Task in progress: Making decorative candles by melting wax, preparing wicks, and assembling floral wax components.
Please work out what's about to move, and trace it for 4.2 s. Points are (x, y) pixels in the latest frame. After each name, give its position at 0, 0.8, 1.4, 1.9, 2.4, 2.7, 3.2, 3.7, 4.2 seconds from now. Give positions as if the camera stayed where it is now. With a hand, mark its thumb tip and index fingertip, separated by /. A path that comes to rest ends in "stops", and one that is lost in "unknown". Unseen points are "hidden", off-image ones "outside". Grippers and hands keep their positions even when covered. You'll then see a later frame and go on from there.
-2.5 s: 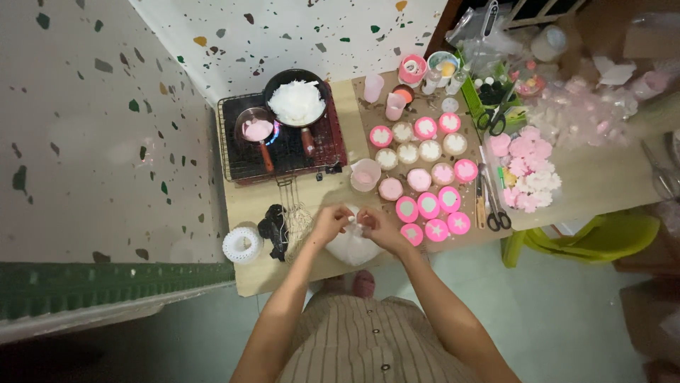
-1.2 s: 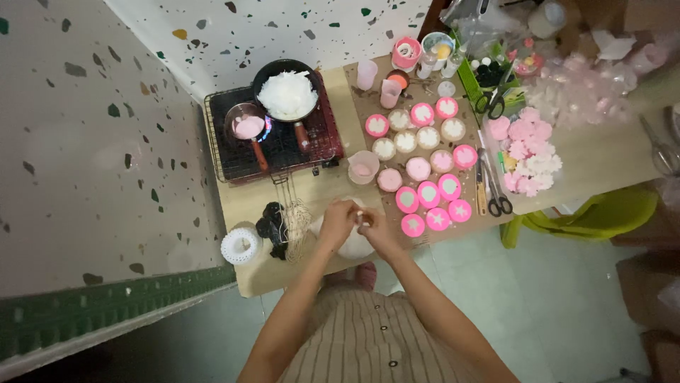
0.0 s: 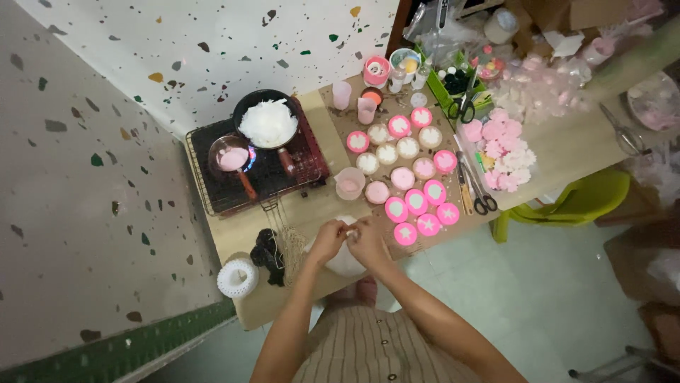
white plastic bag: (346, 253) (348, 251) (345, 251) (349, 255) (342, 247) (358, 260) (624, 298) outside outside
left hand: (345, 233)/(348, 230) (350, 232)/(348, 229) (348, 235)/(350, 235) (347, 230)/(349, 229) (335, 218)/(337, 212) (364, 221)/(367, 212) (651, 237)/(665, 231) outside outside
right hand: (352, 234)/(353, 228) (356, 236)/(358, 230) (356, 231)/(360, 236) (357, 233)/(360, 249) (348, 242)/(361, 229) (345, 260)/(351, 252) (618, 327)/(620, 325) outside outside

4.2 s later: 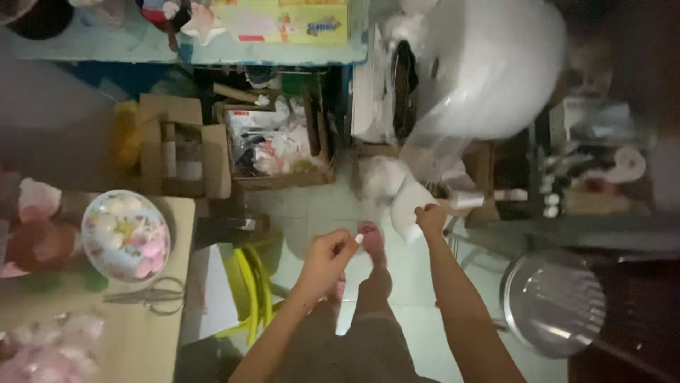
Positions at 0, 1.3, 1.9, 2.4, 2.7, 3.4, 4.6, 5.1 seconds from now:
left hand: (352, 239)/(349, 247) outside outside outside unknown
right hand: (416, 206)/(423, 214) outside outside outside outside outside outside unknown

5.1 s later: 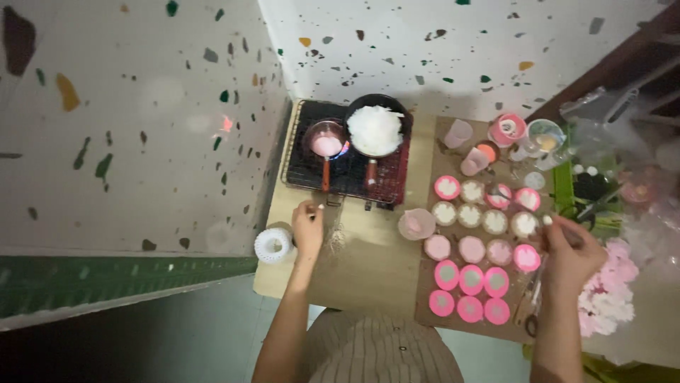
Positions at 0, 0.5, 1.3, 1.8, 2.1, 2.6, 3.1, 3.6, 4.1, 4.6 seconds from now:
metal spoon: (517, 205) (336, 151) (335, 139) (333, 142) (331, 142) (324, 145) (329, 137) (324, 142) (329, 144) (327, 151)
left hand: (319, 206)/(312, 203) (327, 180)/(324, 184) (324, 185)/(321, 187) stops
right hand: (553, 224)/(555, 219) (356, 173)/(351, 162) (351, 151)/(351, 147) (350, 150)/(347, 146) (346, 150)/(344, 146) (332, 160)/(330, 150) (346, 159)/(342, 149) (337, 164)/(334, 151) (339, 161)/(336, 151) (337, 168)/(335, 158)

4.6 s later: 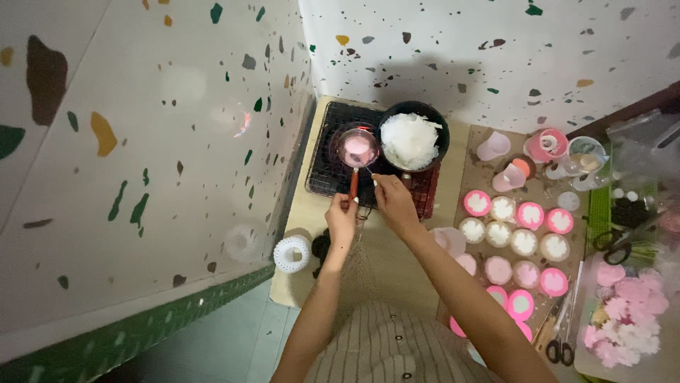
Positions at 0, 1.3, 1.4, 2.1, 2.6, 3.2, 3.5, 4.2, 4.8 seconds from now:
metal spoon: (368, 168) (375, 157) (375, 157) (374, 157) (368, 162) (377, 157) (378, 159) (373, 156) (364, 164)
right hand: (377, 186)/(375, 176) (382, 178)/(380, 167) (383, 176)/(381, 165) (382, 174)/(382, 164) (380, 175)/(379, 167) (391, 158)/(393, 158) (400, 157)/(393, 157) (383, 160)/(382, 156) (376, 182)/(372, 172)

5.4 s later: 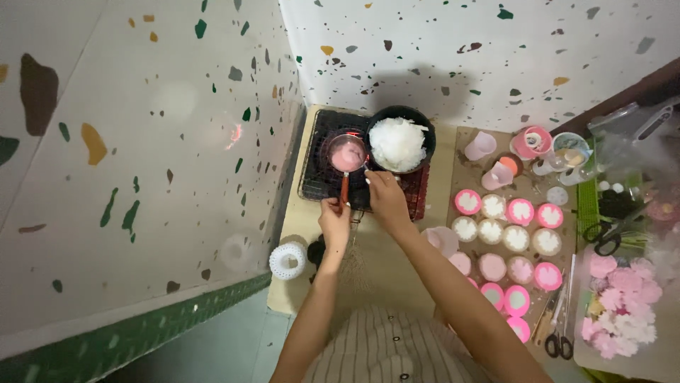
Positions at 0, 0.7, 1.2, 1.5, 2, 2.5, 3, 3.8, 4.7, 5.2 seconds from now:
metal spoon: (361, 163) (355, 159) (359, 168) (355, 173) (354, 167) (351, 172) (359, 173) (356, 167) (354, 161) (351, 161)
left hand: (346, 205)/(337, 203) (345, 206)/(340, 204) (347, 214)/(341, 209) (351, 243)/(347, 236) (350, 262)/(349, 255) (350, 267)/(350, 262) (346, 271)/(345, 265) (342, 272)/(342, 269) (343, 270)/(342, 266) (336, 269)/(337, 265)
right hand: (370, 183)/(368, 172) (364, 177)/(360, 169) (371, 191)/(367, 181) (363, 193)/(360, 181) (362, 188)/(358, 178) (356, 187)/(353, 178) (366, 184)/(364, 175) (383, 173)/(377, 170) (373, 167)/(372, 164) (382, 170)/(377, 166)

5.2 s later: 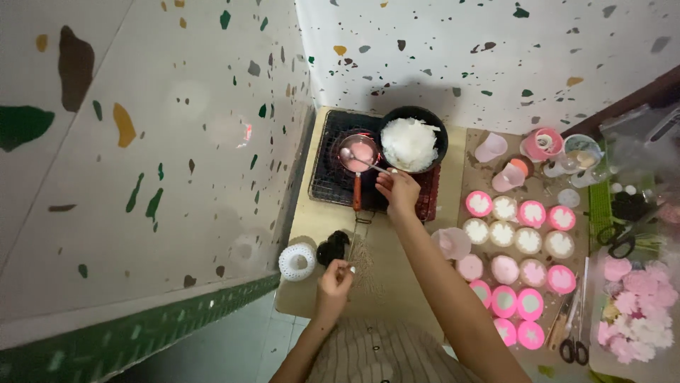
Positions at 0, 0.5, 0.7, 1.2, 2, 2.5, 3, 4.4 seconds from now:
metal spoon: (363, 163) (371, 165) (365, 169) (374, 156) (380, 158) (375, 161) (368, 170) (374, 173)
right hand: (394, 172)/(389, 168) (385, 174)/(384, 167) (373, 180)/(373, 174) (388, 167)/(384, 160) (402, 156)/(397, 155) (392, 164)/(389, 162) (376, 176)/(377, 171) (381, 195)/(381, 185)

